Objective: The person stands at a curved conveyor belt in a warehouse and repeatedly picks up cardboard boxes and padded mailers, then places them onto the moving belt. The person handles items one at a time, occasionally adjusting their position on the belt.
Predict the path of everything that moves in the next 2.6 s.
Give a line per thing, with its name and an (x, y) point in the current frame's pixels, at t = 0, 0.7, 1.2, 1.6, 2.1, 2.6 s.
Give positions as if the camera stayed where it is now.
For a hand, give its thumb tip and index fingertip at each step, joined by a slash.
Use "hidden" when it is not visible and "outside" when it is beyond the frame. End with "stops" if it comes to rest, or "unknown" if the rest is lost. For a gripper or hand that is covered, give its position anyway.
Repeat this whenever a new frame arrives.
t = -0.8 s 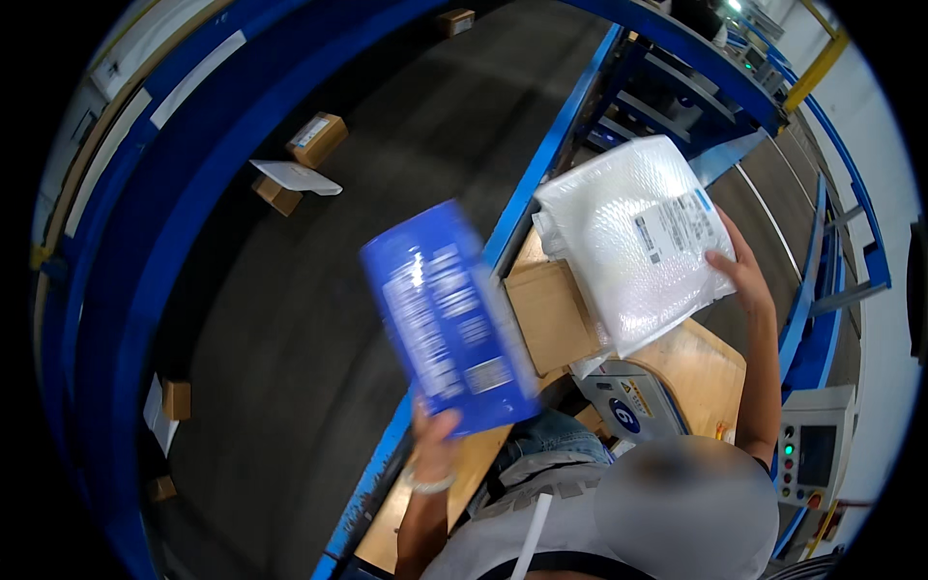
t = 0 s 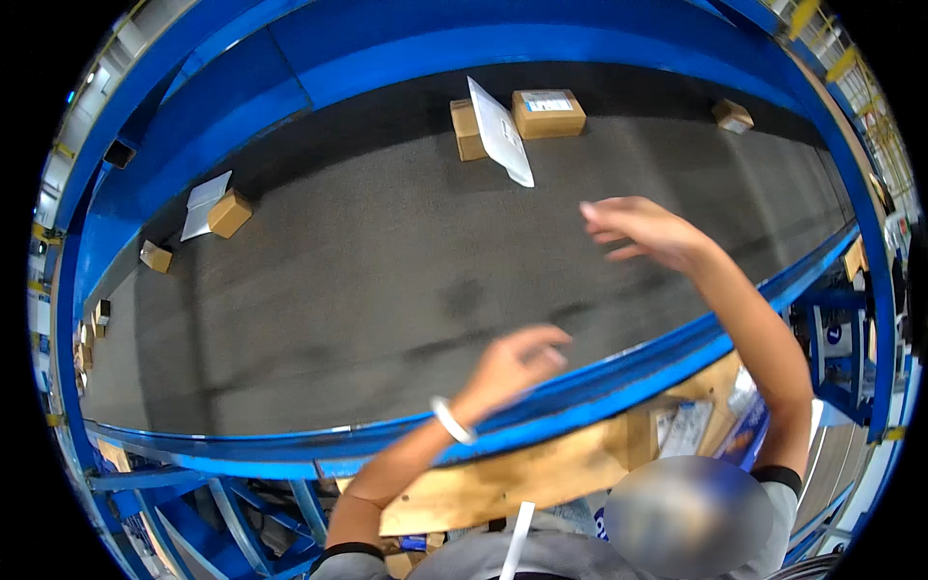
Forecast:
flat white mailer: (500, 133) (556, 215) (789, 468) stops
small plain cardboard box: (467, 129) (469, 132) (448, 136) (463, 155) (450, 185) hidden
cardboard box with white label: (548, 113) (548, 113) (548, 113) (548, 113) (518, 161) (614, 328)
left hand: (558, 370)/(563, 340) (473, 139)/(441, 120) (460, 154)/(424, 141) (460, 179)/(433, 151) (433, 210)/(416, 181) (623, 309)/(627, 264)
right hand: (591, 219)/(599, 211) (589, 222)/(584, 223) (781, 393)/(794, 390) (660, 207)/(675, 159) (504, 199)/(512, 148) (581, 325)/(580, 274)

